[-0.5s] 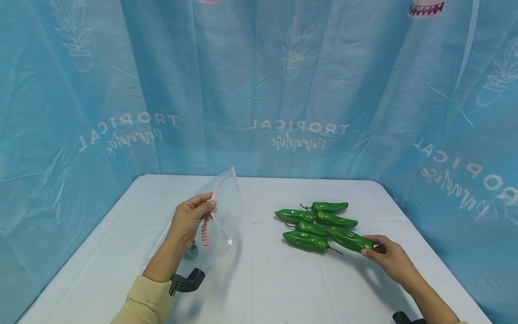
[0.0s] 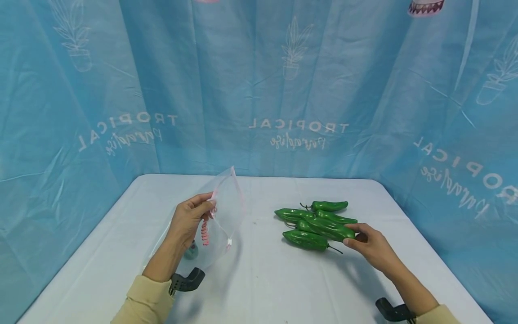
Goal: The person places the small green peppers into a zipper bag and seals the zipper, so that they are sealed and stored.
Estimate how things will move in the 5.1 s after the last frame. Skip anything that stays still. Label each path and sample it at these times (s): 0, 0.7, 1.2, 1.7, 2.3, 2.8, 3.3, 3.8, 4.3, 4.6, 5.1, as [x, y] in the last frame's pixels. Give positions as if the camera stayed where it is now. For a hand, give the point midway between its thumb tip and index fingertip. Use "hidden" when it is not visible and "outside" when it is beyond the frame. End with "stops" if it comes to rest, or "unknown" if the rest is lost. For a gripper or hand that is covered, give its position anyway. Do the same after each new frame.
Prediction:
small green pepper: [332, 229] [306, 221] [287, 218] [267, 214] [253, 212] [246, 210] [242, 209] [238, 209] [234, 209] [232, 209] [202, 237]
right hand: [337, 232] [310, 224] [294, 219] [275, 215] [261, 211] [254, 207] [248, 205] [242, 204] [236, 204] stops

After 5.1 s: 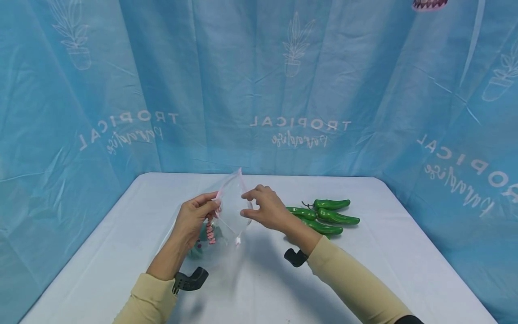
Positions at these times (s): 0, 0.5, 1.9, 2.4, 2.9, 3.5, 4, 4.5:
right hand: [236, 205] [248, 204] [302, 222] [308, 229] [310, 234] [313, 236] [315, 240] [315, 241]

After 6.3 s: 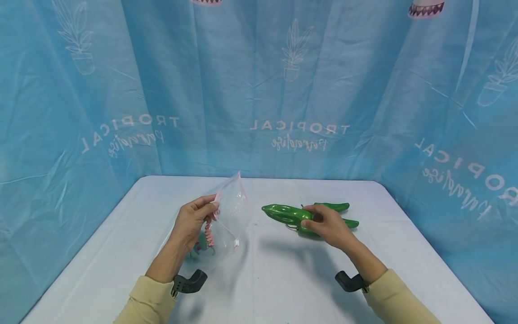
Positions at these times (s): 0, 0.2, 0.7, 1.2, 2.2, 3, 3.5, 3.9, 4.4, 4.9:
small green pepper: [289, 215] [284, 212] [269, 209] [257, 208] [246, 210] [240, 211] [236, 212] [227, 225] stops
right hand: [295, 216] [292, 213] [277, 209] [265, 208] [252, 205] [243, 204] [236, 204] [239, 206] [251, 206] [272, 208]

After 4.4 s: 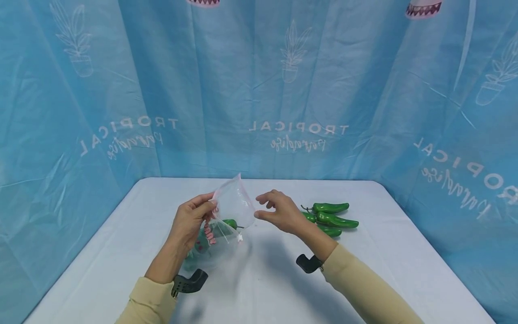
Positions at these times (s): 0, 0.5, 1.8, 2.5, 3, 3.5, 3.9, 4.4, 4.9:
small green pepper: [328, 231] [328, 231] [328, 231] [317, 231] stops
right hand: [250, 207] [271, 209] [314, 217] [319, 224] [320, 229] [320, 233] [320, 235] [321, 234] [320, 228]

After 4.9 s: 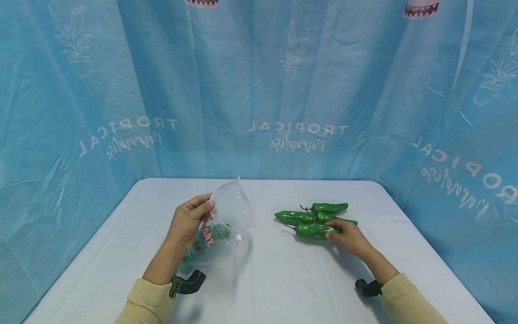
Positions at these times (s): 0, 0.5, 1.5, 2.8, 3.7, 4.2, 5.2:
small green pepper: [316, 231] [312, 226] [296, 215] [265, 208] [251, 211] [243, 212] [234, 213]
right hand: [319, 228] [314, 224] [299, 214] [269, 206] [255, 206] [246, 206] [232, 208]

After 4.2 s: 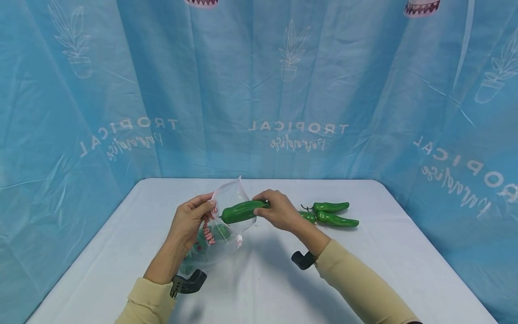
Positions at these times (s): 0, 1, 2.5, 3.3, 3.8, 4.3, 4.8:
right hand: [247, 206] [233, 208] [248, 204] [280, 207] [305, 209] [328, 212] [334, 213]

